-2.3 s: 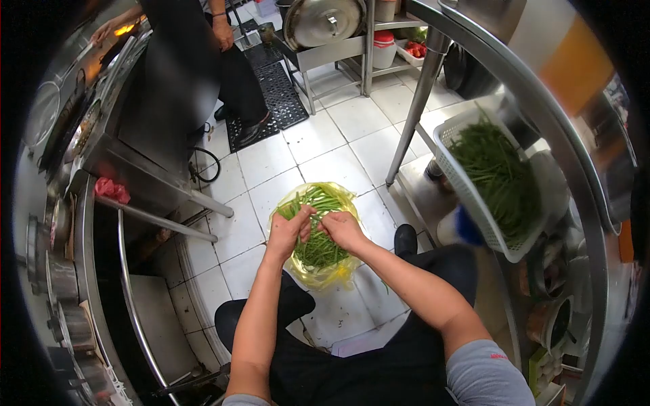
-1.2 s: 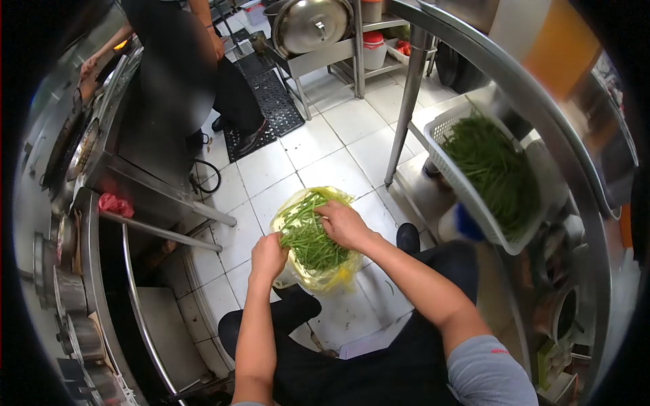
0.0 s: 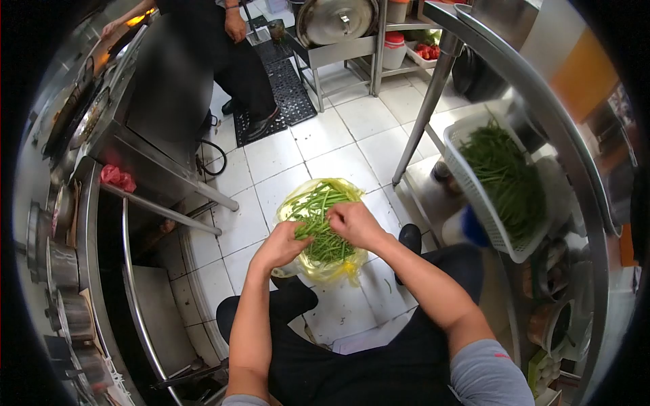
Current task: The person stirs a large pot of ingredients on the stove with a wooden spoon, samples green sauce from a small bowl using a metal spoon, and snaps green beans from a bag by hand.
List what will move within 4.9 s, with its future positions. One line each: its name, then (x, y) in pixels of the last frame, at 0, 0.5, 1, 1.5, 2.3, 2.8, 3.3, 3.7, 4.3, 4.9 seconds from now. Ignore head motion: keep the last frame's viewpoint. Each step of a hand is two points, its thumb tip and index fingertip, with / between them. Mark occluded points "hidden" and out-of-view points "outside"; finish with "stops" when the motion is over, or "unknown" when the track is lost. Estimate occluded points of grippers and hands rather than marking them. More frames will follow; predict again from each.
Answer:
bunch of green beans: (302, 233) (290, 211) (278, 200) (315, 207) (311, 216) (325, 214) (287, 203) (299, 207) (274, 200) (293, 207)
left hand: (312, 239)/(307, 237) (305, 210)/(302, 215) (289, 194)/(292, 200) (322, 210)/(313, 209) (320, 224)/(312, 215) (328, 224)/(324, 210) (301, 198)/(305, 206) (312, 201)/(316, 207) (285, 193)/(291, 199) (305, 206)/(308, 208)
right hand: (335, 220)/(330, 215) (317, 236)/(316, 240) (344, 228)/(343, 224) (349, 219)/(352, 218) (344, 217)/(347, 216) (346, 204)/(349, 206) (324, 229)/(322, 232) (338, 213)/(338, 223) (333, 213)/(329, 210) (333, 211)/(332, 207)

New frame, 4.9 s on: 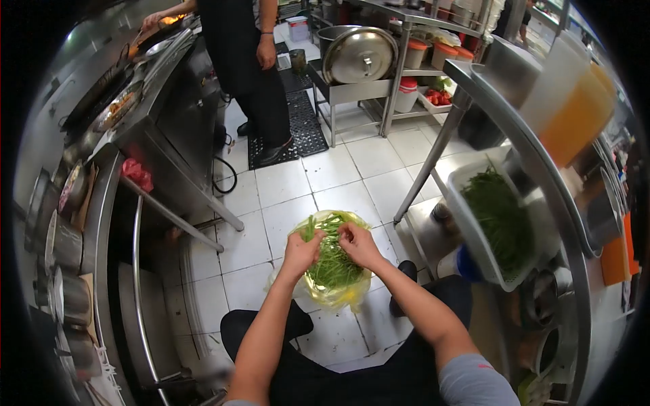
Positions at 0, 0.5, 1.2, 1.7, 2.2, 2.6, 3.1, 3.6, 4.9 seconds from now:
bunch of green beans: (309, 232) (321, 246) (316, 236) (300, 229) (319, 244) (322, 239) (322, 244) (310, 238) (282, 224)
left hand: (321, 233)/(322, 235) (331, 252)/(328, 251) (328, 238)/(326, 237) (313, 225)/(318, 229) (324, 249)/(321, 244) (326, 245)/(325, 231) (326, 252)/(322, 247) (321, 239)/(319, 248) (294, 216)/(296, 223)
right hand: (343, 240)/(343, 236) (340, 248)/(340, 242) (338, 246)/(337, 252) (352, 244)/(349, 237) (355, 243)/(355, 239) (343, 243)/(342, 238) (343, 251)/(345, 250) (339, 244)/(341, 236) (353, 245)/(351, 240)

